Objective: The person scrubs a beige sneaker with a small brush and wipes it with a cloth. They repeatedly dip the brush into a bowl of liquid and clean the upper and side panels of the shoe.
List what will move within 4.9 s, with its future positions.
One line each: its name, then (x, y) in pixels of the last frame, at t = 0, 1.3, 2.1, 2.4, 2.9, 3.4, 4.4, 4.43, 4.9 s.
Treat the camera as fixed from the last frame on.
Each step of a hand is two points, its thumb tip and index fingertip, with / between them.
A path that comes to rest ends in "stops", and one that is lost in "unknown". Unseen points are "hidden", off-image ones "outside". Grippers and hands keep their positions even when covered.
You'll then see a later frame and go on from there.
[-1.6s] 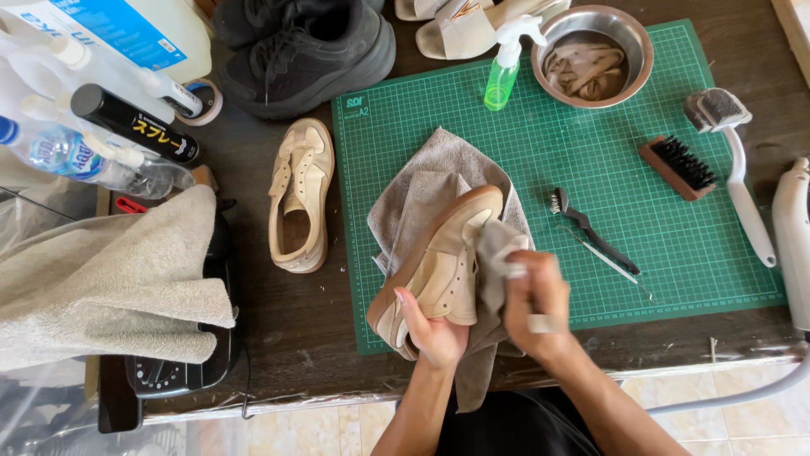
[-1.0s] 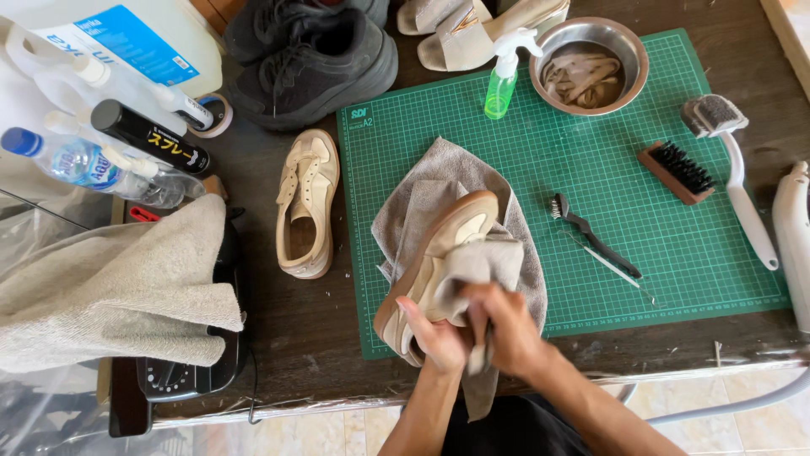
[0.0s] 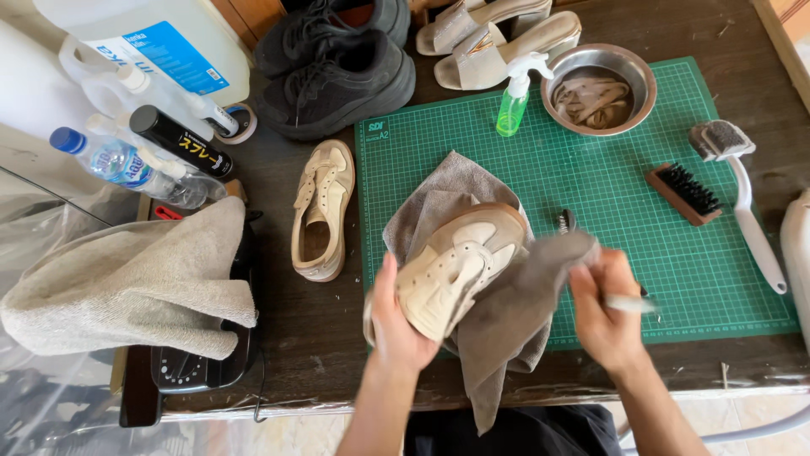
beige sneaker: (449, 269) (442, 236) (458, 239) (457, 238) (461, 236) (456, 238) stops
grey-brown cleaning cloth: (511, 314) (496, 306) stops
small black toothbrush with white bristles: (620, 303) (610, 97) (639, 93) (643, 78) (648, 147) (488, 252) (472, 261) stops
left hand: (387, 253)/(441, 250) (442, 253)/(440, 219) (458, 263)/(451, 224) (456, 262)/(451, 227) (439, 231)/(447, 224) (428, 222)/(434, 241) (439, 216)/(443, 229) (437, 216)/(444, 227) (434, 209)/(448, 215)
right hand: (585, 269)/(582, 270) (623, 105)/(629, 103) (650, 100)/(646, 95) (660, 94)/(655, 85) (624, 124)/(624, 142) (505, 209)/(521, 231) (489, 217)/(508, 235) stops

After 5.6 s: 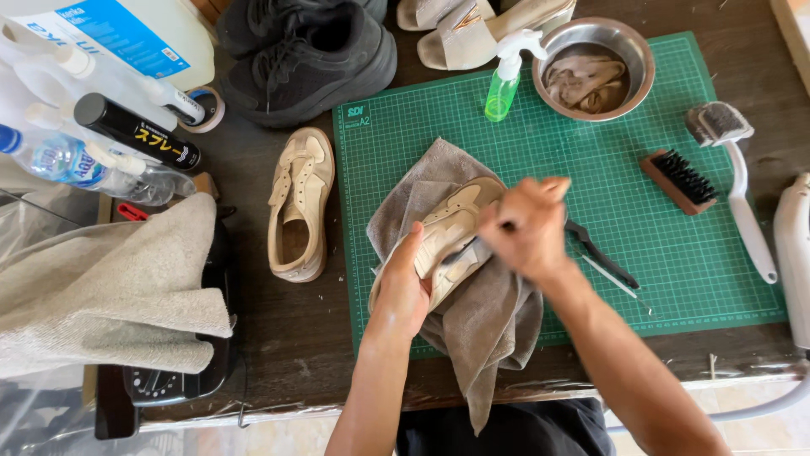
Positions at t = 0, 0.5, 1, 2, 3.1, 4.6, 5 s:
small black toothbrush with white bristles: (476, 241) (497, 224) (488, 233) (482, 234) (466, 243) (452, 259) (459, 245)
right hand: (495, 200)/(514, 221) (512, 192)/(530, 212) (509, 192)/(526, 213) (486, 195)/(510, 213) (478, 205)/(498, 223) (462, 217)/(482, 236) (466, 207)/(488, 227)

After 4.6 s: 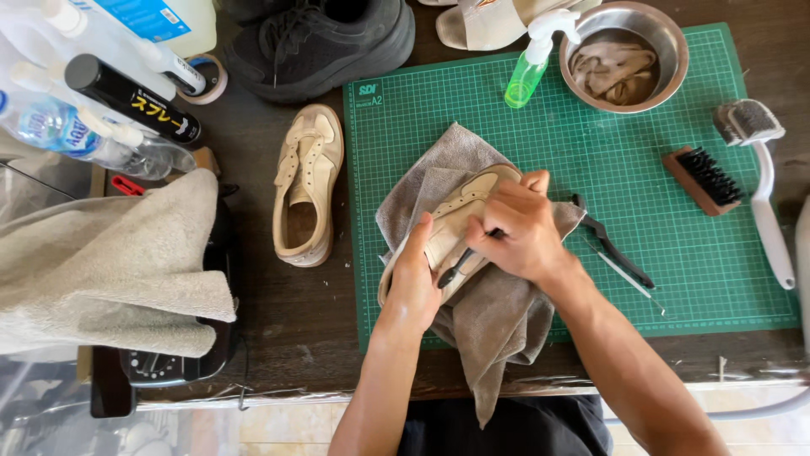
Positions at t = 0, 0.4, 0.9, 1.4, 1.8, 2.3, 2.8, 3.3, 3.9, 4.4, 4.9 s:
small black toothbrush with white bristles: (470, 252) (478, 238) (474, 245) (479, 240) (492, 224) (494, 227) (489, 234) (499, 225) (509, 220) (521, 199) (529, 201)
right hand: (482, 209)/(503, 230) (488, 198)/(510, 221) (489, 203)/(509, 222) (497, 196)/(516, 217) (498, 195)/(515, 216) (499, 198)/(518, 219) (489, 206)/(510, 225) (502, 199)/(521, 220) (525, 180)/(546, 201) (532, 158)/(553, 179) (530, 176)/(553, 194)

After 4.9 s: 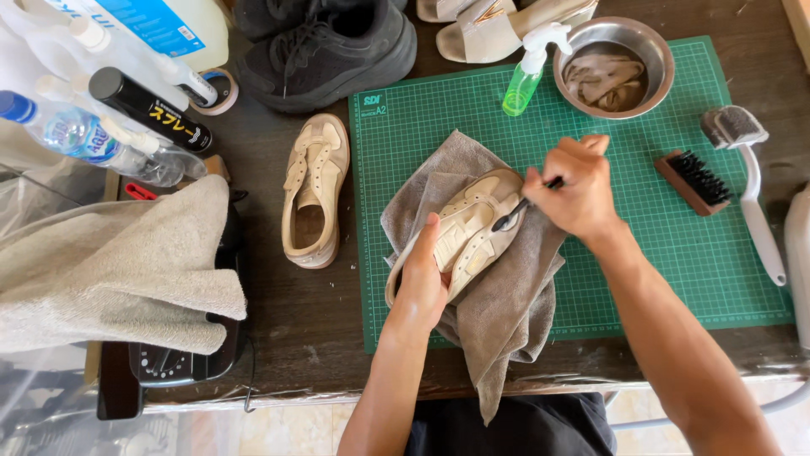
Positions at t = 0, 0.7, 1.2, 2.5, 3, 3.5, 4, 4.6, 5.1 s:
small black toothbrush with white bristles: (524, 203) (498, 232) (492, 235) (520, 204) (521, 202) (500, 227) (475, 251) (500, 228) (495, 230)
right hand: (525, 179)/(547, 195) (501, 202)/(519, 220) (493, 205)/(511, 223) (527, 179)/(547, 198) (537, 165)/(554, 186) (517, 190)/(534, 207) (489, 210)/(508, 226) (504, 198)/(521, 218) (502, 199)/(521, 221)

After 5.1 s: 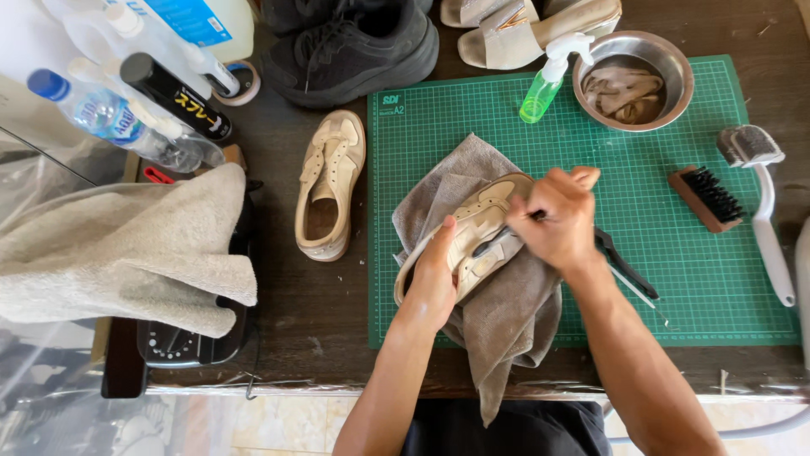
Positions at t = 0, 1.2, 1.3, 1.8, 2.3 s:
beige sneaker: (471, 236) (471, 235) (467, 233) (470, 237) (442, 250)
small black toothbrush with white bristles: (506, 232) (519, 227) (494, 247) (629, 180) (633, 264)
left hand: (465, 209)/(479, 213) (456, 218)/(473, 217) (455, 214)/(475, 213) (439, 219)/(465, 217) (415, 277)/(437, 232)
right hand: (515, 201)/(533, 224) (526, 198)/(543, 218) (516, 206)/(530, 226) (629, 180)/(617, 194) (589, 248)/(572, 252)

